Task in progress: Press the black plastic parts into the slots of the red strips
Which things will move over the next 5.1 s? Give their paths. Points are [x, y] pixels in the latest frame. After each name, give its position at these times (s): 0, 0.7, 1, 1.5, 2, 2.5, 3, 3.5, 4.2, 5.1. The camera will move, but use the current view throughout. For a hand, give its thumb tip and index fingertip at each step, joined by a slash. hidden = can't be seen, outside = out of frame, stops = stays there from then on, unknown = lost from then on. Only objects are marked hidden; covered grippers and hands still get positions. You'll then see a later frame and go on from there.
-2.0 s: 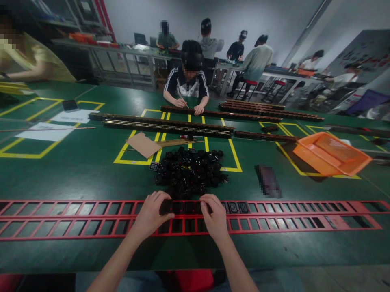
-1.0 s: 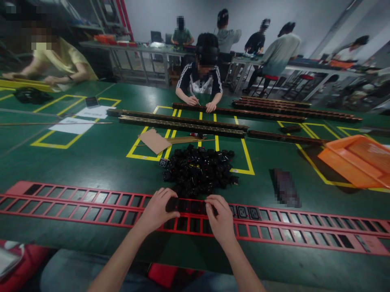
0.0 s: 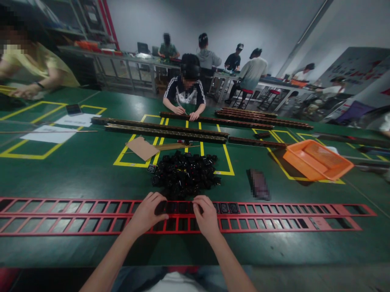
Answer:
left hand: [166, 215]/[167, 203] [167, 216]/[167, 204] [163, 216]/[169, 204] [165, 214]/[165, 202] [164, 213]/[165, 202] [155, 212]/[161, 200] stops
right hand: [196, 203]/[192, 204] [196, 203]/[191, 203] [196, 202]/[191, 203] [195, 202]/[191, 203] [195, 203]/[190, 203] [163, 212]/[162, 200] stops

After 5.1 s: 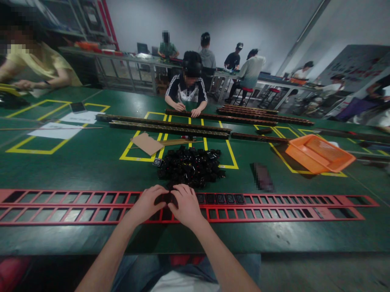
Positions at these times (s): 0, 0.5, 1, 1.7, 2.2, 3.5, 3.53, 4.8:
red slotted strip with black inserts: [197, 198] [198, 199] [211, 199] [219, 199] [219, 199] [223, 199] stops
black square plastic part: [166, 198] [168, 199] [181, 198] [189, 199] [192, 199] [191, 199] [191, 199] hidden
black square plastic part: [158, 162] [158, 162] [158, 162] [158, 162] [158, 162] [156, 162] [156, 161] [173, 183]
left hand: [163, 201]/[169, 194] [163, 201]/[170, 194] [178, 202]/[184, 195] [189, 203]/[193, 194] [167, 201]/[170, 192] [154, 168]/[159, 158] [154, 168]/[160, 158] [172, 185]/[172, 174]
right hand: [170, 204]/[169, 193] [170, 204]/[170, 195] [186, 204]/[185, 196] [197, 204]/[190, 194] [192, 201]/[189, 193] [189, 203]/[188, 193] stops

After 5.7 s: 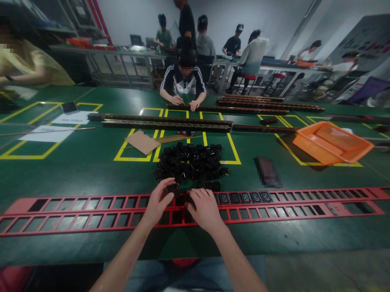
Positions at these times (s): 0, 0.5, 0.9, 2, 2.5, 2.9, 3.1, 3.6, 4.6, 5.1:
black square plastic part: [172, 188] [175, 193] [180, 194] [181, 197] stops
left hand: [174, 192]/[174, 179] [177, 197]/[175, 180] [180, 201]/[182, 184] [179, 203]/[181, 189] [179, 204]/[182, 190] [180, 204]/[182, 193] [179, 205]/[182, 193] [178, 205]/[180, 191] [175, 205]/[177, 196] [176, 202]/[178, 195]

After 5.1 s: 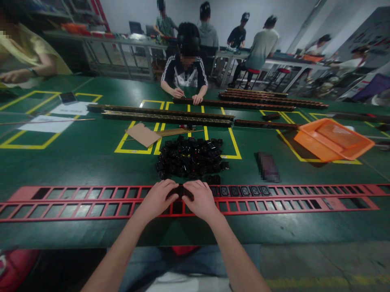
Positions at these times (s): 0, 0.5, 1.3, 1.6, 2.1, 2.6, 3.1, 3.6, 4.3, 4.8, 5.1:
red slotted strip with black inserts: [224, 191] [224, 191] [224, 191] [224, 191] [225, 191] [225, 190] [225, 191] [225, 192] [225, 192] [232, 191] [241, 191]
black square plastic part: [180, 191] [180, 191] [180, 191] [180, 191] [181, 190] [180, 190] [180, 191] [180, 191] [181, 192] [189, 191] [198, 191]
left hand: [177, 194]/[180, 187] [177, 194]/[180, 187] [178, 195]/[180, 186] [178, 196]/[181, 186] [179, 197]/[182, 186] [178, 196]/[182, 185] [179, 197]/[182, 186] [179, 198]/[181, 186] [180, 198]/[181, 186] [189, 197]/[191, 186] [199, 197]/[200, 187]
right hand: [184, 196]/[182, 187] [184, 195]/[182, 187] [184, 196]/[182, 186] [184, 196]/[181, 186] [184, 196]/[182, 185] [185, 196]/[182, 186] [184, 195]/[182, 185] [183, 197]/[182, 187] [184, 196]/[182, 187] [196, 195]/[192, 186] [206, 194]/[201, 186]

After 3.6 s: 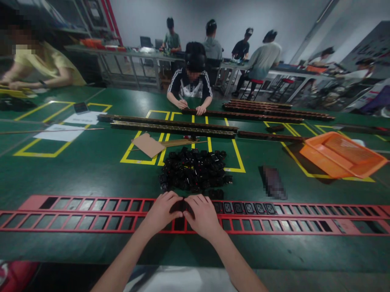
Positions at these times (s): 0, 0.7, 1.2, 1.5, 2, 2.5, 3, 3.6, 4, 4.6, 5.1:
red slotted strip with black inserts: [227, 208] [228, 208] [235, 206] [244, 207] stops
black square plastic part: [182, 205] [182, 207] [191, 205] [200, 206] [206, 206] [214, 207] [205, 206] hidden hidden hidden hidden
black square plastic part: hidden hidden hidden hidden hidden hidden [192, 174] [190, 172] [188, 187] [191, 200] [192, 205]
left hand: [180, 213]/[183, 200] [181, 213]/[183, 200] [190, 212]/[193, 200] [201, 212]/[202, 201] [173, 205]/[175, 199] [171, 201]/[174, 200] [171, 200]/[174, 199] [172, 200]/[174, 200] [174, 199]/[176, 187] [184, 203]/[187, 193] [189, 213]/[194, 196]
right hand: [185, 212]/[184, 201] [185, 211]/[184, 201] [198, 210]/[194, 201] [208, 210]/[203, 201] [216, 210]/[213, 202] [213, 210]/[210, 200] [193, 178]/[189, 167] [194, 175]/[188, 169] [194, 191]/[186, 185] [196, 208]/[195, 200] [196, 211]/[192, 200]

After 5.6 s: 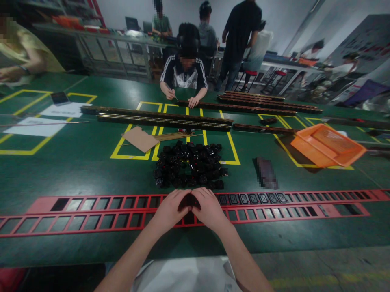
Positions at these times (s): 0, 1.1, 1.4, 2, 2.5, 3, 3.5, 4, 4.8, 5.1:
red slotted strip with black inserts: [242, 199] [239, 188] stops
black square plastic part: [190, 200] [189, 184] stops
left hand: [186, 206]/[192, 191] [186, 188]/[191, 176] [187, 189]/[191, 177] [185, 189]/[190, 179] stops
right hand: [195, 205]/[189, 196] [194, 188]/[188, 179] [194, 189]/[189, 179] [194, 189]/[189, 181] stops

